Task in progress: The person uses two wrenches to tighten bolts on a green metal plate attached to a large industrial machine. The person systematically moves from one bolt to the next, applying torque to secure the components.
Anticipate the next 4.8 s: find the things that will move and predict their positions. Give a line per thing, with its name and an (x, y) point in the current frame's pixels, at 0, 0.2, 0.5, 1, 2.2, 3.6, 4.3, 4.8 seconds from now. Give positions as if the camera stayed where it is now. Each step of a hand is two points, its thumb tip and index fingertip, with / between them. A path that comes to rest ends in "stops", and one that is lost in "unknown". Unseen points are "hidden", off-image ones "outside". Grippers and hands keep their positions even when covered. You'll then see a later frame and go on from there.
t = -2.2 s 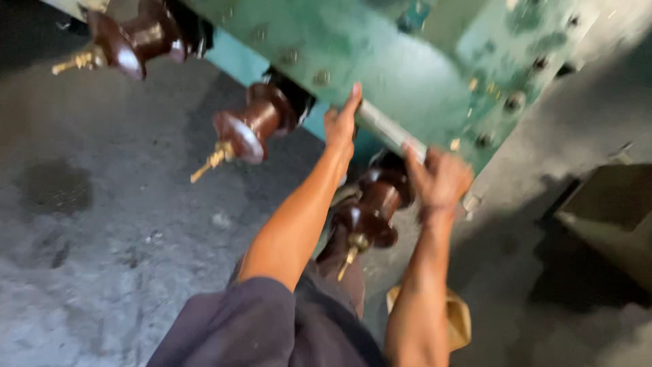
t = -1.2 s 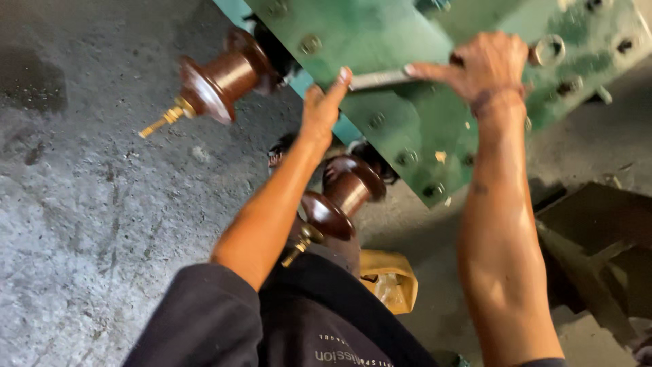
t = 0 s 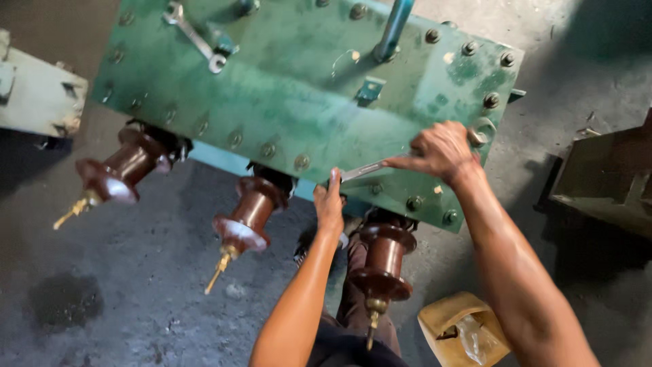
long double ring wrench: (413, 156) (390, 128) (400, 149) hidden (458, 219) (357, 187) (384, 169) (353, 186)
open-end wrench: (338, 224) (335, 224) (336, 227) (347, 159) (365, 195) (326, 189) (329, 175) (328, 187)
left hand: (334, 171)/(339, 178) (331, 172)/(335, 181) (328, 173)/(325, 168) (334, 104)/(332, 123) (370, 166)/(375, 161) (330, 162)/(331, 153) (328, 149)/(330, 144) (325, 133)/(324, 140)
right hand: (389, 167)/(429, 160) (377, 144)/(415, 123) (381, 157)/(417, 143) unknown

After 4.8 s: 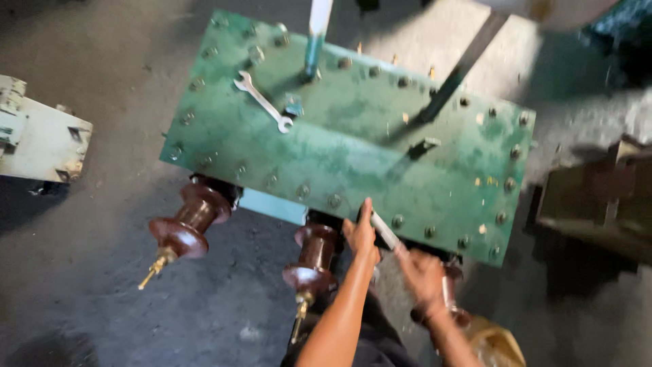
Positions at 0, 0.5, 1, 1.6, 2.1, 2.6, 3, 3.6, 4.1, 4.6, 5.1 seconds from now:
long double ring wrench: (402, 255) (409, 234) (434, 193) (434, 184) (434, 197) (431, 176) (433, 189) (426, 177) (419, 196) (415, 234) (430, 157)
open-end wrench: (372, 255) (373, 241) (369, 240) (371, 245) (362, 250) (361, 245) (360, 241) (358, 235) (357, 241) (366, 227) (369, 211)
left hand: (366, 201)/(362, 206) (369, 191)/(370, 201) (366, 188)/(367, 198) (371, 192)/(366, 200) (371, 196)/(364, 203) (373, 202)/(365, 202) (372, 195)/(364, 198) (367, 186)/(361, 191) (359, 190)/(354, 195) (365, 175)/(364, 185) (368, 161)/(359, 165)
right hand: (402, 235)/(413, 256) (399, 216)/(417, 227) (397, 201)/(419, 207) (400, 195)/(430, 200) (397, 206)/(426, 211) (405, 199)/(424, 186) (408, 209)/(439, 203) (414, 186)/(439, 182) (405, 199)/(432, 201) (408, 228)/(421, 246) (415, 160)/(444, 163)

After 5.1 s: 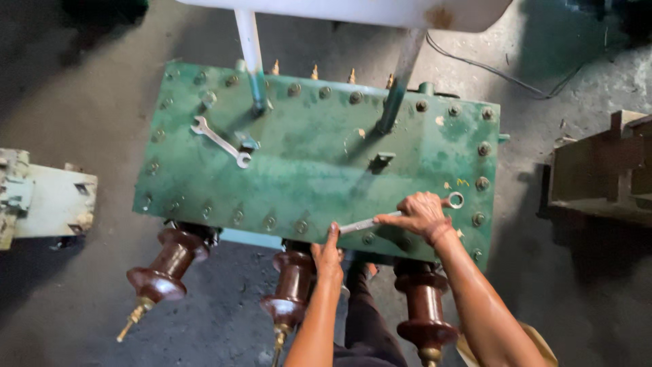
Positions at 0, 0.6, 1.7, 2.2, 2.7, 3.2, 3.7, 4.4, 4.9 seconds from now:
long double ring wrench: (395, 216) (378, 295) (407, 212) (398, 273) (399, 198) (396, 189) (390, 167) (399, 207) (393, 193)
open-end wrench: (340, 275) (333, 287) (343, 282) (347, 278) (343, 256) (340, 237) (337, 221) hidden hidden
left hand: (334, 225)/(329, 225) (328, 235)/(330, 239) (340, 234)/(335, 233) (342, 221)/(339, 217) (345, 230)/(343, 229) (332, 210)/(328, 208) (330, 173)/(331, 176) (336, 216)/(334, 214) (330, 206)/(325, 203)
right hand: (379, 223)/(412, 219) (371, 293)/(389, 308) (385, 229)/(419, 218) (383, 267)/(409, 279) (389, 221)/(408, 199) (381, 207)/(406, 189) (377, 177)/(401, 169) (384, 217)/(413, 213) (378, 203)/(408, 198)

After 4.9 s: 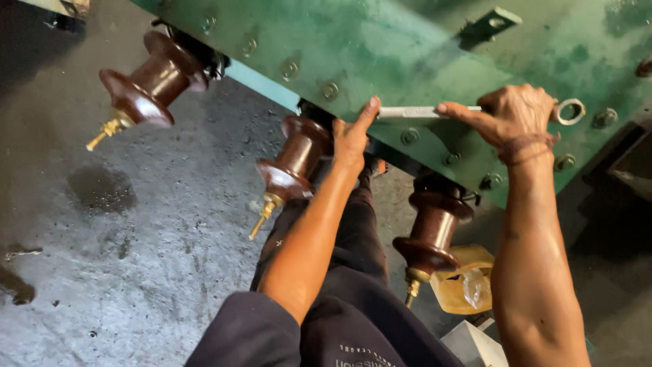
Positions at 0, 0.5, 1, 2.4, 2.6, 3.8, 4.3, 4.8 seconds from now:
long double ring wrench: (471, 111) (463, 110) (455, 109) (470, 89) (491, 88) (342, 105) (395, 98) (442, 91)
open-end wrench: hidden (369, 111) hidden (352, 145) (363, 146) hidden (330, 98) (377, 169)
left hand: (374, 101)/(367, 96) (385, 29)/(381, 41) (373, 73)/(374, 83) (369, 97)/(371, 108) (372, 116)/(374, 108) (343, 100)/(344, 85) (321, 59)/(315, 43) (353, 123)/(364, 117)
right hand: (443, 118)/(488, 126) (452, 78)/(495, 82) (437, 106)/(476, 121) (446, 88)/(486, 95) (470, 86)/(507, 89) (324, 102)/(358, 135) (448, 152)/(475, 189) unknown

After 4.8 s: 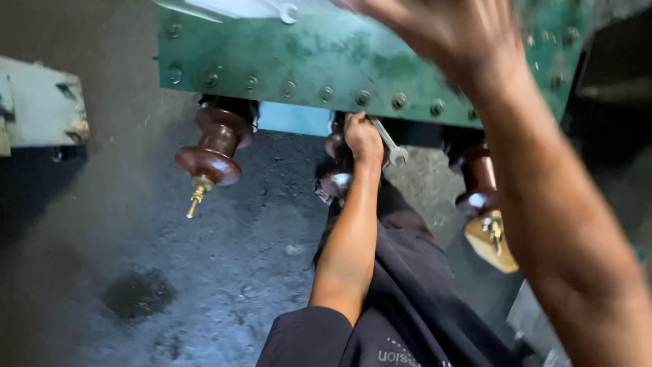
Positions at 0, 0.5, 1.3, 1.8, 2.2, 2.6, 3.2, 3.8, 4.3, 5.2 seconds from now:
long double ring wrench: (409, 47) (439, 27) (422, 75) (461, 56) (430, 75) (471, 87) (477, 14) outside (492, 44) (523, 4)
open-end wrench: (383, 136) (385, 88) (391, 93) (403, 101) (424, 119) (424, 112) (423, 96) (432, 90) (440, 89) (455, 87)
left hand: (347, 108)/(352, 99) (363, 48)/(362, 52) (359, 51)/(366, 58) (370, 47)/(380, 55) (364, 56)/(368, 70) (376, 61)/(383, 73) (396, 53)/(393, 55) (408, 41)/(404, 47) (400, 57)/(402, 76) (427, 31)/(413, 45)

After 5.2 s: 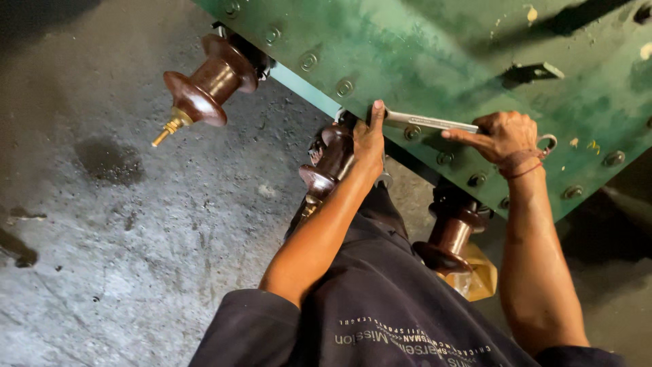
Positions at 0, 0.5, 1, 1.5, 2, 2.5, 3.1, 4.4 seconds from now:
long double ring wrench: (465, 128) (448, 159) (448, 175) (447, 116) (434, 107) (463, 60) (450, 10) (450, 39)
open-end wrench: (382, 163) (380, 161) (378, 158) hidden hidden hidden (376, 100) (376, 90)
left hand: (377, 101)/(371, 103) (368, 125)/(372, 131) (379, 147)/(387, 151) (362, 111)/(369, 139) (353, 83)/(370, 95) (368, 78)/(375, 99) (353, 31)/(366, 58) (363, 17)/(374, 38)
right hand: (446, 135)/(478, 136) (442, 157)/(463, 174) (450, 169)/(460, 186) (429, 123)/(463, 119) (407, 110)/(446, 126) (441, 77)/(479, 71) (424, 26)/(463, 21) (422, 35)/(462, 59)

